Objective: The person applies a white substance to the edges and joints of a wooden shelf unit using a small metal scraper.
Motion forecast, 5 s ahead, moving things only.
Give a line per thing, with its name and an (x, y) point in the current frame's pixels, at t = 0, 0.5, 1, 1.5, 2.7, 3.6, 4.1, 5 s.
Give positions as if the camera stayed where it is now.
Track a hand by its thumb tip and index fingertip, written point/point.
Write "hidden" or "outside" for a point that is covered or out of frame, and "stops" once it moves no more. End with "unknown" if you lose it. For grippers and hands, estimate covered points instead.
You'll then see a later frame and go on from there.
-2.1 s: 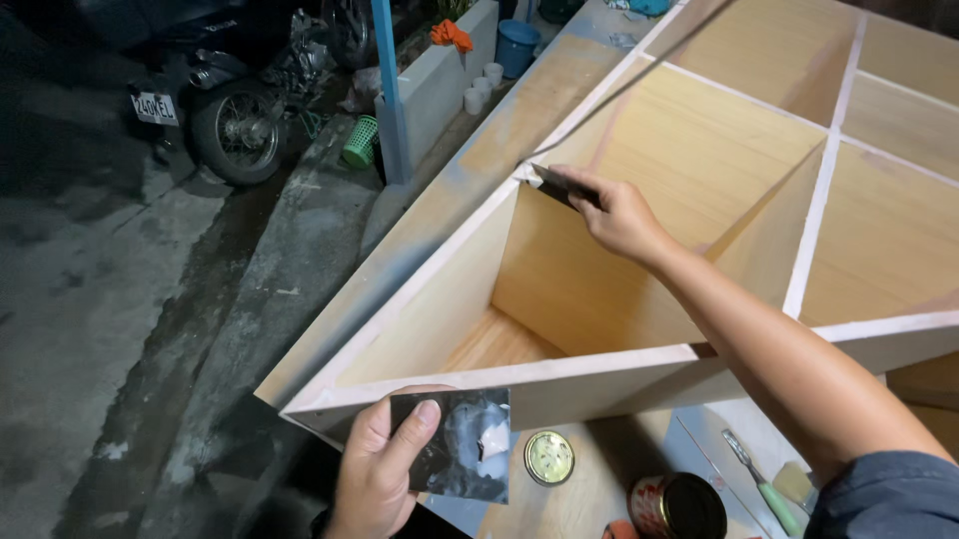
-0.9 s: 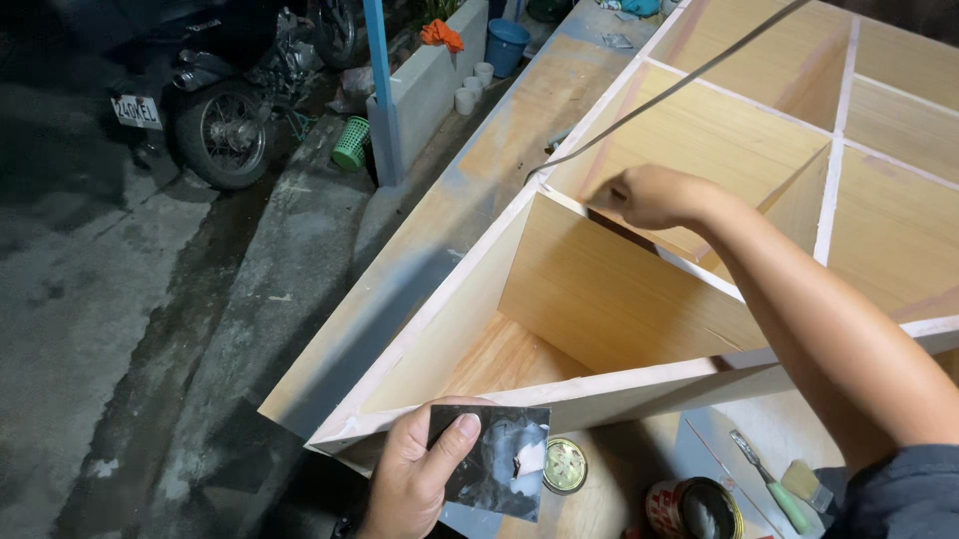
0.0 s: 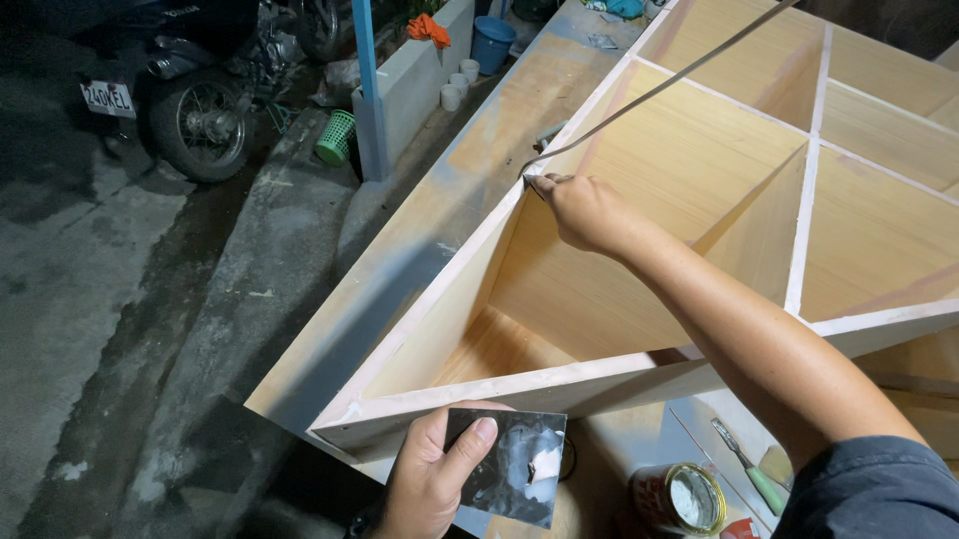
dark metal plate with white putty: (501, 464) (502, 470) (516, 473) (506, 472) (513, 485) (528, 486) (525, 496) (533, 499)
small gray metal scraper: (541, 184) (553, 195) (623, 238) (589, 187) (563, 190) (593, 206) (560, 181) (603, 212)
left hand: (491, 422)/(513, 418) (493, 427)/(514, 425) (509, 430)/(526, 425) (499, 428)/(518, 426) (504, 442)/(523, 438) (520, 440)/(539, 440) (519, 448)/(541, 449) (527, 452)/(546, 450)
right hand: (581, 207)/(534, 179) (596, 215)/(540, 191) (679, 261)/(615, 240) (600, 202)/(571, 172) (615, 208)/(545, 187) (617, 223)/(577, 192) (616, 202)/(550, 173) (631, 232)/(593, 199)

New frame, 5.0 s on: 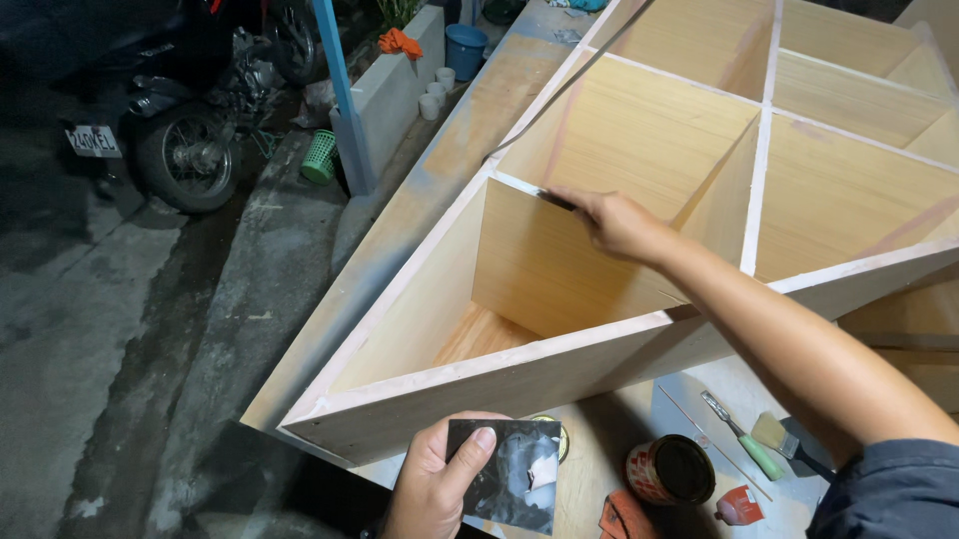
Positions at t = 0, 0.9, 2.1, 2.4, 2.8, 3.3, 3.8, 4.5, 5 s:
dark metal plate with white putty: (501, 475) (484, 465) (308, 438) (330, 377) (314, 314) (294, 264) (366, 222) (360, 201) (365, 231)
small gray metal scraper: (560, 199) hidden (595, 159) (583, 205) (641, 208) (552, 198) (348, 202) (576, 194) (642, 235)
left hand: (491, 431)/(513, 428) (472, 426)/(495, 423) (286, 414)/(326, 395) (305, 343)/(336, 332) (295, 278)/(327, 275) (292, 235)/(308, 238) (363, 190)/(367, 205) (357, 165)/(361, 179) (355, 199)/(367, 208)
right hand: (589, 216)/(549, 188) (569, 200)/(567, 206) (609, 169)/(579, 144) (590, 215)/(562, 195) (668, 221)/(642, 200) (563, 224)/(565, 194) (356, 240)/(336, 207) (595, 212)/(569, 183) (670, 250)/(637, 227)

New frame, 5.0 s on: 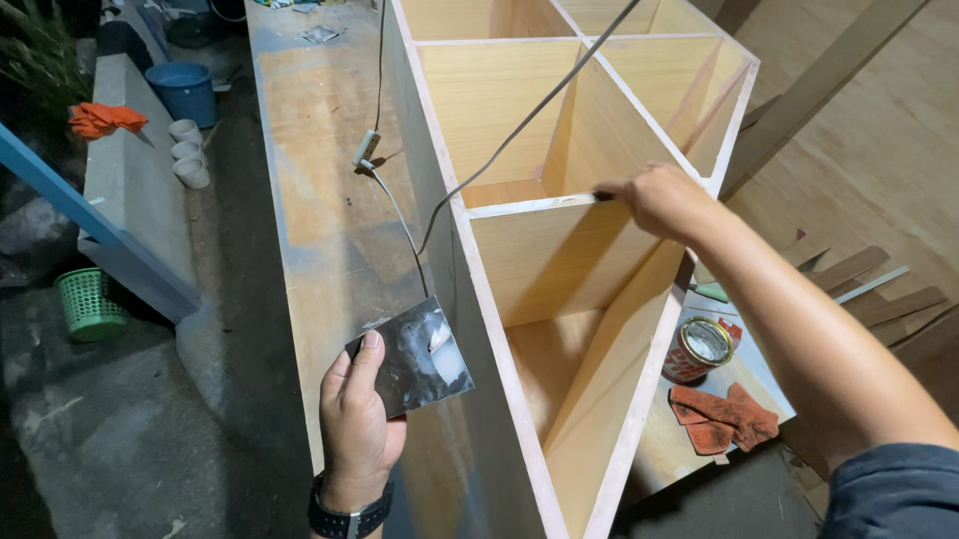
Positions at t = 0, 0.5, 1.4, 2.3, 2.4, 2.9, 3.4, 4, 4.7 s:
dark metal plate with white putty: (409, 359) (406, 371) (412, 390) (431, 395) (430, 395) (422, 401) (441, 399) (426, 405) (407, 419)
small gray metal scraper: (607, 193) (578, 197) (606, 187) (584, 195) (574, 198) (620, 169) (611, 202) (607, 192) (578, 203)
left hand: (372, 335)/(389, 335) (372, 345)/(387, 340) (378, 366)/(393, 364) (400, 369)/(411, 366) (399, 371)/(409, 368) (391, 374)/(402, 374) (405, 373)/(414, 370) (390, 379)/(402, 371) (375, 393)/(388, 388)
right hand: (643, 193)/(594, 189) (611, 212)/(598, 212) (625, 194)/(598, 181) (608, 219)/(598, 220) (591, 223)/(587, 225) (639, 188)/(613, 166) (643, 206)/(606, 201) (652, 209)/(637, 211) (611, 225)/(577, 199)

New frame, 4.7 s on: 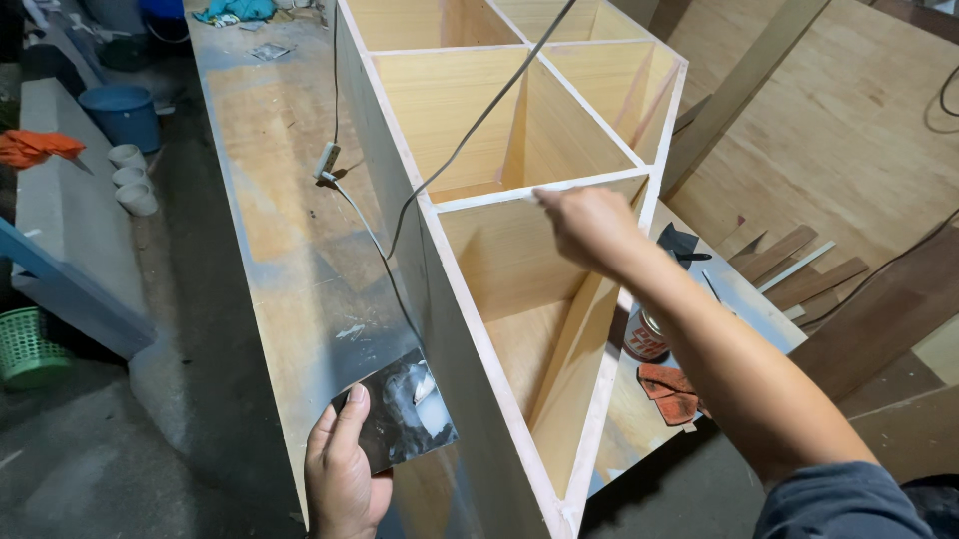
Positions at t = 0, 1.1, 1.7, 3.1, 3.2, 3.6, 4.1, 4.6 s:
dark metal plate with white putty: (393, 413) (424, 390) (395, 409) (360, 445) (364, 443) (359, 441) (341, 452) (412, 456)
small gray metal scraper: (539, 196) (606, 167) (544, 191) (440, 205) (436, 205) (452, 227) (474, 174) (455, 185)
left hand: (359, 390)/(371, 385) (389, 370)/(395, 367) (357, 392)/(369, 387) (318, 430)/(335, 420) (323, 426)/(342, 416) (319, 424)/(334, 416) (299, 437)/(308, 427) (365, 443)/(358, 437)
right hand: (572, 214)/(538, 193) (649, 178)/(605, 169) (569, 209)/(563, 216) (486, 224)/(437, 202) (483, 224)/(440, 207) (477, 250)/(442, 233) (493, 173)/(462, 176) (464, 185)/(439, 187)

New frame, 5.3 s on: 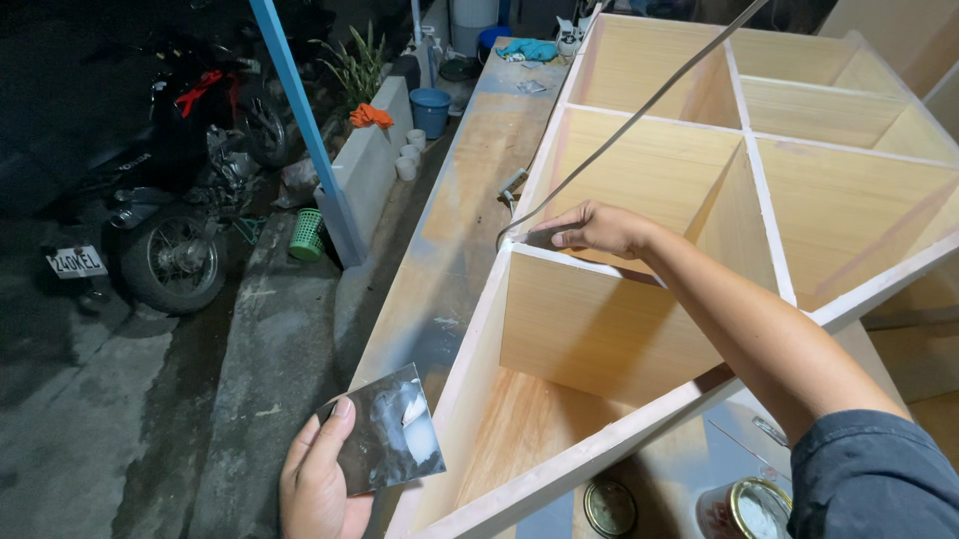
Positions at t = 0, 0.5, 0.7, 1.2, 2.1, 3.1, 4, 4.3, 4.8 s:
dark metal plate with white putty: (381, 431) (378, 425) (380, 422) (389, 418) (391, 393) (356, 377) (374, 372) stops
small gray metal scraper: (551, 237) (585, 235) (584, 227) (552, 231) (608, 229) (477, 331) (486, 337) (481, 364) (483, 373)
left hand: (346, 403)/(348, 400) (344, 397)/(350, 393) (347, 395)/(348, 394) (358, 389)/(370, 378) (361, 367)/(359, 368) (317, 354)/(353, 342) (343, 344)/(366, 351) (331, 346)/(353, 357) (335, 346)/(358, 344)
right hand: (554, 242)/(535, 233) (593, 237)/(571, 238) (593, 227)/(572, 219) (560, 236)/(538, 227) (620, 228)/(598, 225) (535, 348)/(468, 338) (528, 350)/(526, 338) (503, 393)/(476, 374) (508, 405)/(473, 386)

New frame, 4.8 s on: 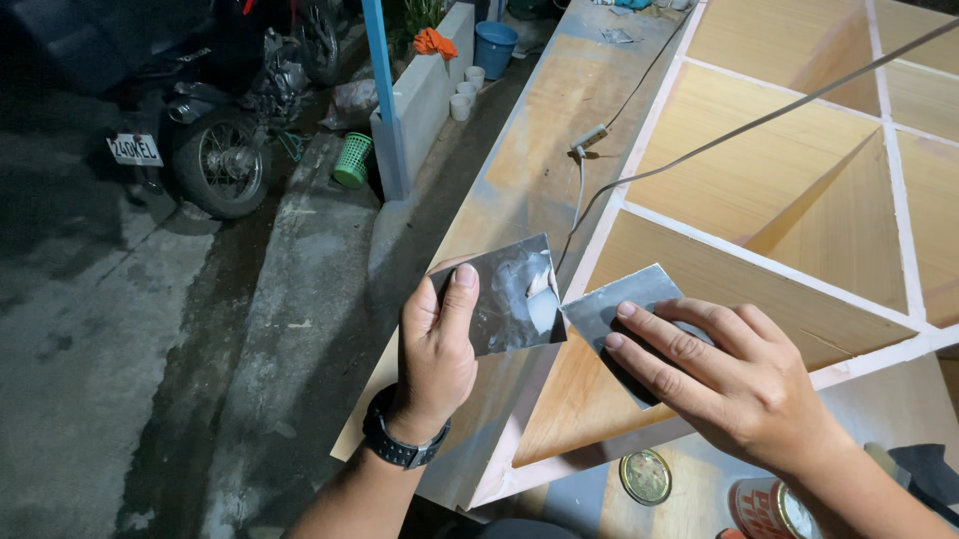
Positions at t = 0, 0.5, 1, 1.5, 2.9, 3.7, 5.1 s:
dark metal plate with white putty: (498, 299) (503, 312) (507, 311) (506, 303) (579, 355) (514, 352) (536, 371)
small gray metal scraper: (632, 328) (627, 319) (622, 313) (613, 302) (626, 255) (644, 324) (568, 344)
left hand: (464, 273)/(483, 275) (473, 283)/(499, 274) (481, 289)/(505, 271) (482, 289)/(500, 271) (562, 295)/(602, 290) (493, 304)/(536, 302) (509, 336)/(531, 341)
right hand: (657, 365)/(618, 339) (654, 359)/(609, 328) (649, 354)/(601, 324) (627, 322)/(592, 297) (623, 283)/(652, 301) (655, 331)/(643, 324) (577, 348)/(572, 347)

